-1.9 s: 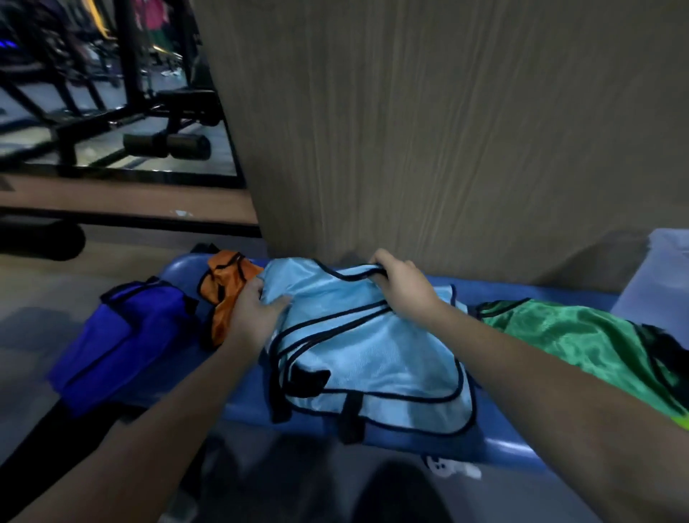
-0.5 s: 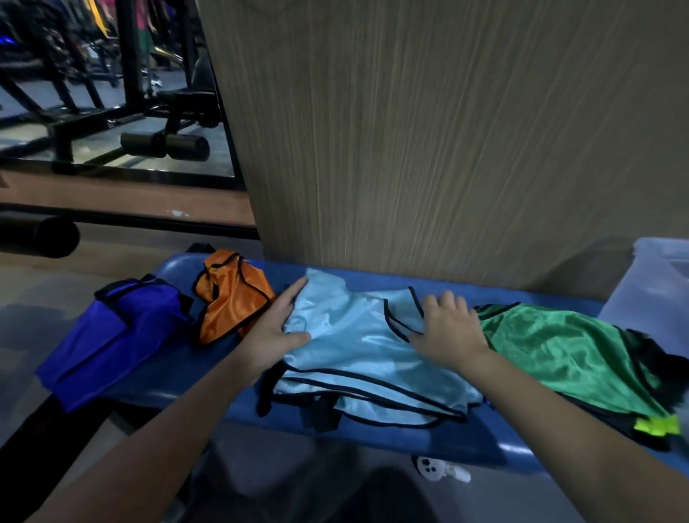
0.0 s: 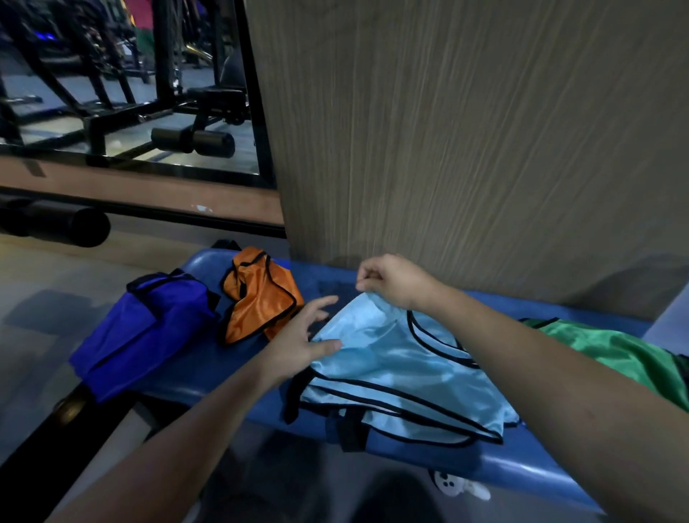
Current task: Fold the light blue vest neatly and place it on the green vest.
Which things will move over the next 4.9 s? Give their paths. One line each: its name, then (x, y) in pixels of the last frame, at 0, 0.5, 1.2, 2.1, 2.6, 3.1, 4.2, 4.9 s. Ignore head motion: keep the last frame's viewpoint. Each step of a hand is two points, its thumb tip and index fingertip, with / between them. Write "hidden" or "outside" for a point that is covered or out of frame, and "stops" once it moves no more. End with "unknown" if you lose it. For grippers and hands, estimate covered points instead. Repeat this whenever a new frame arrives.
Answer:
light blue vest: (393, 372) (397, 365) (526, 369) (431, 349) (433, 356) (432, 372) (453, 383) (671, 386)
left hand: (345, 343)/(341, 297) (344, 344)/(345, 330) (389, 279)/(371, 257) (396, 269)/(392, 267) (375, 329)/(383, 323) (392, 341)/(378, 305) (389, 347)/(374, 336) (579, 334)/(534, 288)
right hand: (356, 284)/(361, 287) (363, 300)/(378, 289) (502, 241)/(549, 238) (459, 276)/(470, 283) (484, 335)/(475, 321) (457, 354)/(456, 324) (479, 338)/(490, 324) outside

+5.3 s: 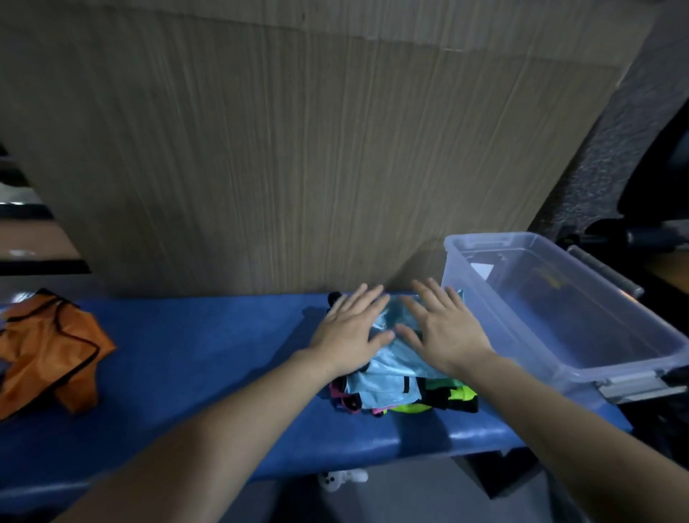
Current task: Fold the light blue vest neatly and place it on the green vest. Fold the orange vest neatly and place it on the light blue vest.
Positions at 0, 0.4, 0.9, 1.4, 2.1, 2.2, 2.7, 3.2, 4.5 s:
left hand: (392, 328)/(387, 289) (390, 340)/(383, 309) (352, 345)/(348, 313) (344, 325)/(314, 299) (351, 340)/(322, 306) (358, 337)/(329, 305) (346, 346)/(340, 320) (283, 338)/(281, 309) (16, 383)/(54, 368)
right hand: (398, 324)/(407, 298) (406, 339)/(408, 313) (369, 342)/(373, 315) (391, 341)/(400, 314) (393, 338)/(401, 319) (398, 336)/(413, 316) (364, 350)/(372, 330) (290, 349)/(297, 321) (31, 406)/(34, 330)

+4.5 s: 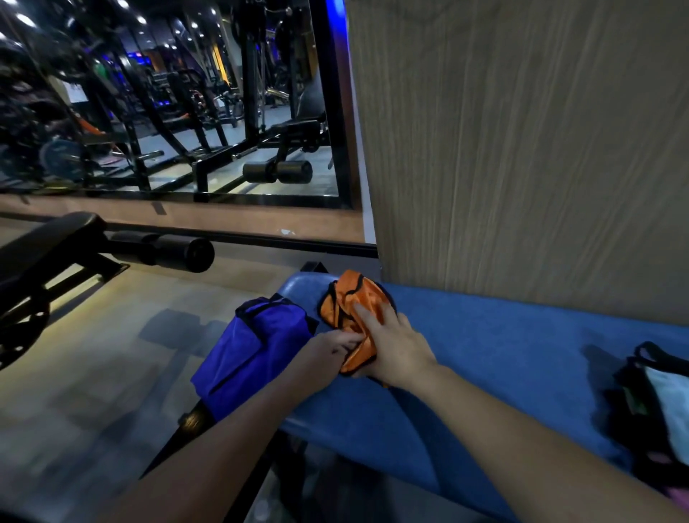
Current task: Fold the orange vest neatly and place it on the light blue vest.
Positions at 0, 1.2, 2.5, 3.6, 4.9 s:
orange vest: (355, 315) (453, 414) (509, 388) hidden hidden
left hand: (344, 347)/(366, 341) (398, 355)/(394, 320) (399, 219)/(445, 198) unknown
right hand: (353, 370)/(356, 304) (491, 381)/(482, 358) (630, 251)/(599, 223) unknown

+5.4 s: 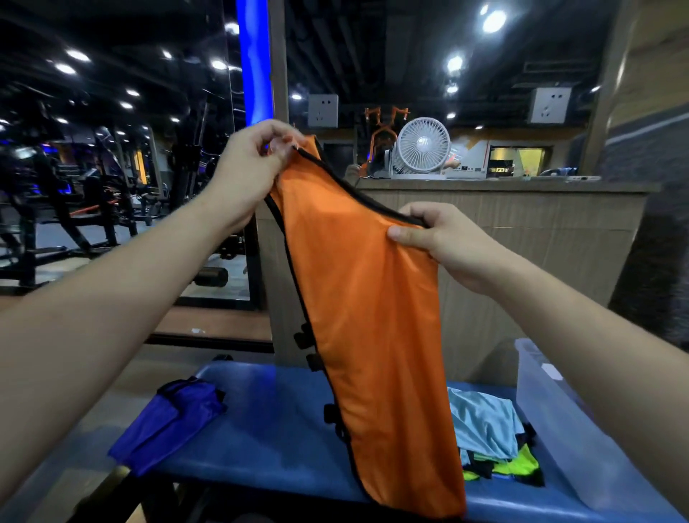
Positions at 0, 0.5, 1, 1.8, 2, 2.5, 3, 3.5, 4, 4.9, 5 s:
orange vest: (377, 334) (353, 326) (331, 328) (329, 375) (328, 402) (330, 444) (329, 446) (332, 459) (336, 454) (325, 421) (323, 427)
left hand: (292, 146)/(307, 143) (273, 96)/(294, 90) (292, 185)/(304, 181) (304, 289)/(315, 286) (308, 327)/(320, 327) (320, 431)/(328, 433) (313, 522)/(338, 482) (331, 393)/(322, 398) (318, 411)/(311, 408) (307, 418)/(309, 409) (307, 449)/(306, 438)
right hand: (386, 233)/(392, 233) (377, 212)/(376, 201) (353, 257)/(353, 256) (362, 327)/(354, 321) (370, 355)/(361, 349) (372, 438)/(363, 434) (340, 475)/(349, 463) (361, 412)/(362, 398) (356, 399)/(362, 395) (365, 403)/(357, 397) (366, 425)/(356, 420)

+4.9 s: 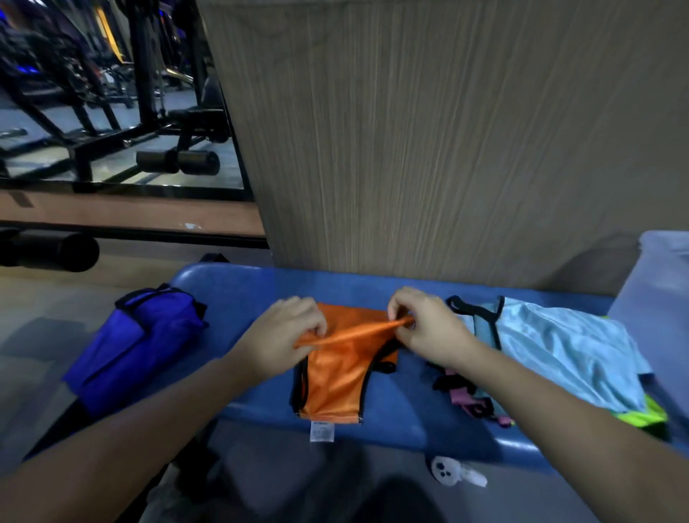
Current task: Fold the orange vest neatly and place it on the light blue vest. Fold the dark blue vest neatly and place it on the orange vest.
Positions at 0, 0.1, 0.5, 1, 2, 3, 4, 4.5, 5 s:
orange vest: (344, 356) (343, 363) (349, 366) (345, 364) (556, 349) (547, 356) stops
dark blue vest: (135, 345) (135, 345) (135, 345) (135, 345) (135, 345) (135, 345) (158, 326) (147, 331) (271, 333)
left hand: (318, 347)/(320, 338) (320, 390)/(318, 377) (321, 331)/(293, 305) (317, 342)/(303, 319) (528, 312)/(489, 284) (548, 354)/(536, 316) (147, 349)/(129, 321) (144, 373)/(148, 331) (263, 370)/(275, 342)
right hand: (405, 329)/(394, 323) (406, 361)/(393, 356) (390, 336)/(388, 317) (383, 347)/(382, 328) (612, 343)/(621, 313) (584, 352)/(561, 315) (171, 345)/(181, 312) (161, 355)/(164, 341) (287, 365)/(281, 344)

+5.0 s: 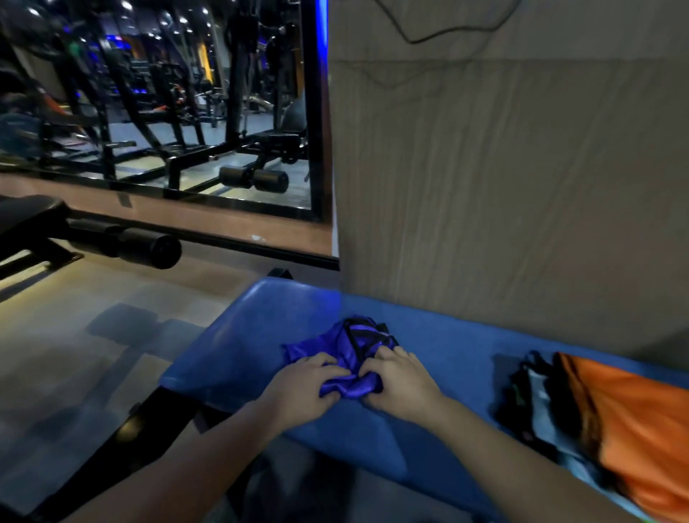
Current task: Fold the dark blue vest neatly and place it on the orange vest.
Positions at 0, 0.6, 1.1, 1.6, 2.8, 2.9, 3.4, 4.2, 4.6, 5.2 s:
dark blue vest: (344, 358) (468, 436) (614, 419) outside outside outside outside outside hidden hidden
left hand: (341, 397)/(350, 369) (419, 358)/(415, 364) (450, 222)/(465, 241) (442, 175)/(427, 217) (419, 231)/(433, 234) (428, 202)/(442, 208) (526, 152)/(601, 138) (486, 112)/(455, 136) (538, 177)/(572, 123) outside
right hand: (362, 396)/(356, 373) (430, 367)/(432, 329) (485, 363)/(494, 324) (574, 290)/(625, 308) (645, 199)/(659, 211) (637, 219)/(653, 234) (542, 347)/(531, 331) outside outside unknown

